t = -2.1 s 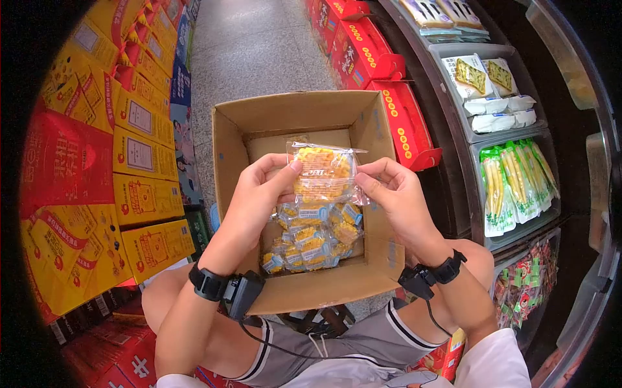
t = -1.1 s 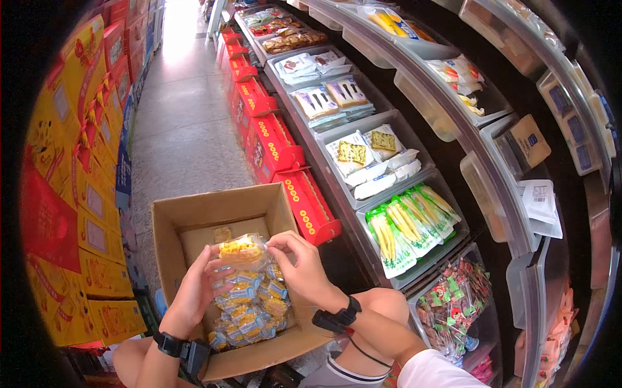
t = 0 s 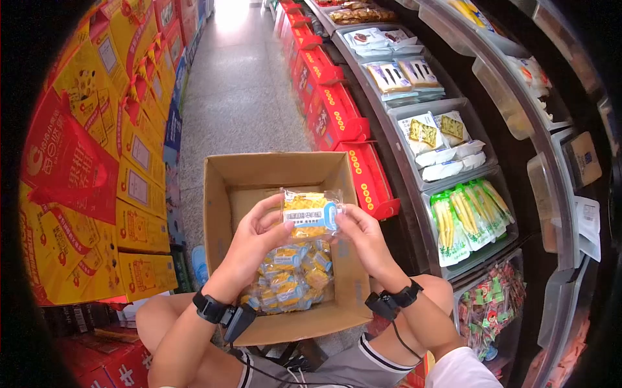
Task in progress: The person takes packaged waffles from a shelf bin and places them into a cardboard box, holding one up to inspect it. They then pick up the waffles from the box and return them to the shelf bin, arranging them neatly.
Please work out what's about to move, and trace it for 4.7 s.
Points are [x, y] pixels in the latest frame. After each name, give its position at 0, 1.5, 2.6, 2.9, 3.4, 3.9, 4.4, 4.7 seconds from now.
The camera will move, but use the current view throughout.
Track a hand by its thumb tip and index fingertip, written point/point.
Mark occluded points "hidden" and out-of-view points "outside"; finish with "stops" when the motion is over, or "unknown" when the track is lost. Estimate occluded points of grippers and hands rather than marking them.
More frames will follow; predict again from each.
bunch of clear-wrapped yellow waffles: [310, 214] [302, 226] [295, 258] [294, 255] [288, 267] [288, 277] [288, 284] [286, 267]
left hand: [292, 225]/[284, 196] [285, 233]/[282, 217] [289, 262]/[275, 259] [281, 249]/[271, 249] [289, 263]/[279, 264] [286, 274]/[280, 276] [285, 279]/[286, 282] [277, 263]/[273, 268]
right hand: [340, 215]/[330, 210] [324, 229]/[321, 221] [304, 269]/[314, 265] [313, 260]/[318, 256] [293, 269]/[297, 266] [291, 278]/[300, 275] [289, 286]/[297, 285] [287, 272]/[297, 271]

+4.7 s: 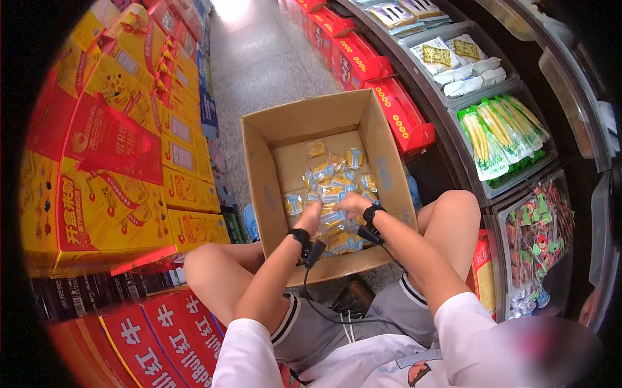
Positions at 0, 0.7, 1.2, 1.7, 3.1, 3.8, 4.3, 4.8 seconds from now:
bunch of clear-wrapped yellow waffles: [331, 206] [333, 222] [329, 219] [336, 193] [318, 210] [322, 189] [598, 149] hidden
left hand: [322, 201]/[319, 209] [323, 205]/[327, 211] [324, 205]/[326, 215] [333, 182]/[318, 185] [310, 191]/[303, 201] [310, 177]/[320, 183] unknown
right hand: [332, 209]/[343, 209] [329, 215]/[335, 215] [327, 217]/[335, 213] [336, 190]/[348, 179] [318, 200]/[339, 195] [324, 181]/[329, 180] unknown

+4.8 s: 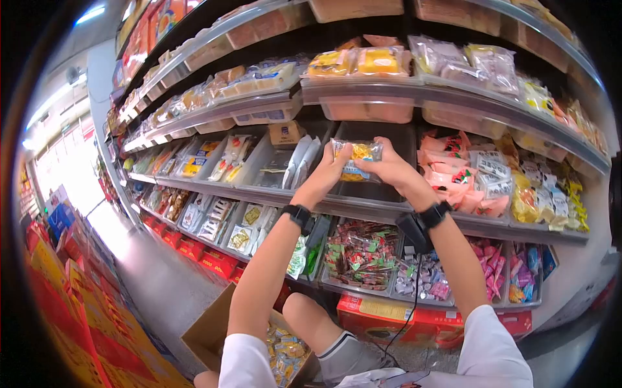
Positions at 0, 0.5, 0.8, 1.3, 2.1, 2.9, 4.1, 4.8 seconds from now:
bunch of clear-wrapped yellow waffles: [357, 160] [355, 177] [355, 179] [359, 183] [353, 176] [352, 181] hidden hidden
left hand: [347, 145]/[340, 142] [357, 176]/[348, 158] [346, 197]/[350, 155] [357, 196]/[353, 168] [361, 191]/[359, 182] [297, 176]/[300, 169] [274, 375]/[273, 375] [261, 373]/[264, 377]
right hand: [354, 161]/[372, 140] [359, 189]/[370, 161] [359, 200]/[367, 160] [354, 166]/[354, 173] [358, 155]/[355, 172] [362, 152]/[373, 166] [290, 364]/[288, 358] [271, 370]/[273, 364]

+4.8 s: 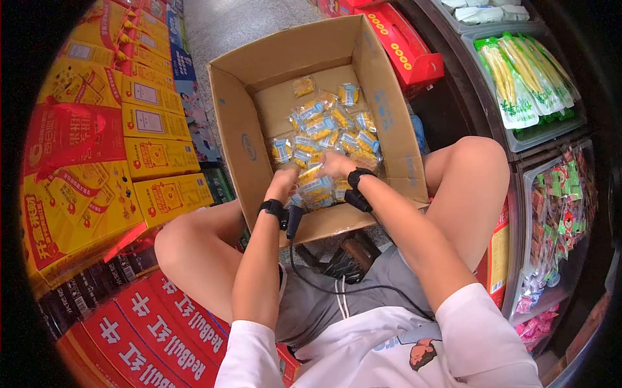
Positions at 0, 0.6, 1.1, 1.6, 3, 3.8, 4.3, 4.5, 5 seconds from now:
bunch of clear-wrapped yellow waffles: [311, 177] [309, 183] [296, 194] [298, 198] [334, 167] [349, 189] [347, 184] [336, 168] [309, 195]
left hand: [299, 170]/[298, 178] [292, 163]/[293, 173] [281, 172]/[284, 180] [285, 179]/[292, 185] [328, 146]/[325, 153] [343, 172]/[338, 181] [339, 164]/[339, 174] [325, 146]/[331, 159] [290, 176]/[301, 183]
right hand: [316, 176]/[323, 164] [308, 174]/[320, 166] [289, 187]/[299, 177] [289, 195]/[293, 182] [329, 155]/[344, 144] [343, 182]/[357, 177] [341, 172]/[343, 176] [330, 156]/[338, 159] [299, 190]/[317, 183]

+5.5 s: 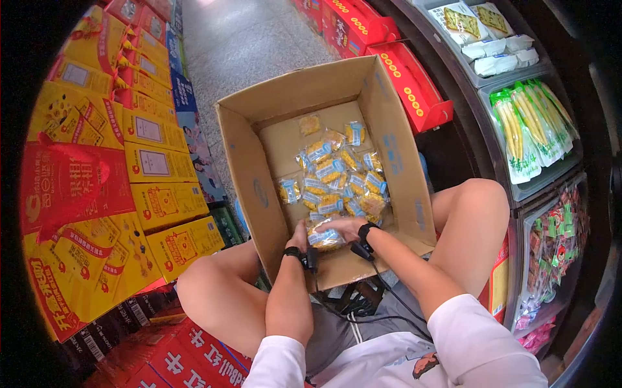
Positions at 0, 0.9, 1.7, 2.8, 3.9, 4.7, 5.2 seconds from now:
bunch of clear-wrapped yellow waffles: [325, 236] [321, 218] hidden hidden hidden hidden hidden
left hand: [305, 215]/[316, 223] [314, 189]/[320, 197] unknown
right hand: [318, 230]/[321, 226] [315, 216]/[313, 201] unknown

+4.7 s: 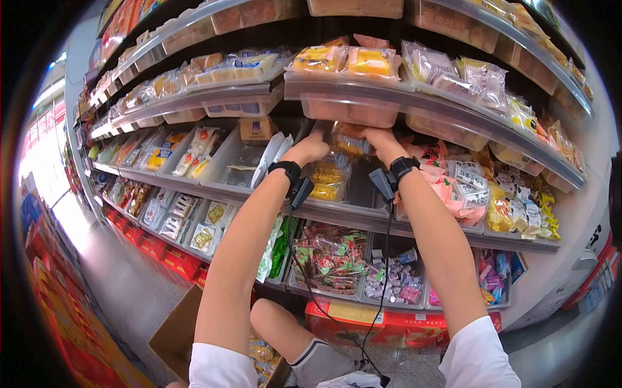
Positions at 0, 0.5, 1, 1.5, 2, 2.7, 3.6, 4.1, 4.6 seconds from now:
bunch of clear-wrapped yellow waffles: [352, 141] [366, 146] [370, 193] [362, 187] [363, 189] [362, 176] [360, 176] [347, 187] hidden
left hand: [332, 147]/[326, 131] [346, 181]/[337, 157] [326, 168]/[332, 153] [329, 165]/[332, 147] [343, 196]/[347, 168] [352, 164]/[353, 144] [344, 164]/[349, 157] [341, 189]/[352, 163] [346, 202]/[354, 190]
right hand: [354, 130]/[360, 125] [362, 138]/[370, 134] [364, 198]/[376, 180] [359, 189]/[373, 174] [360, 203]/[369, 187] [368, 174]/[357, 150] [373, 169]/[379, 151] [359, 188]/[358, 176] [376, 201]/[365, 193]

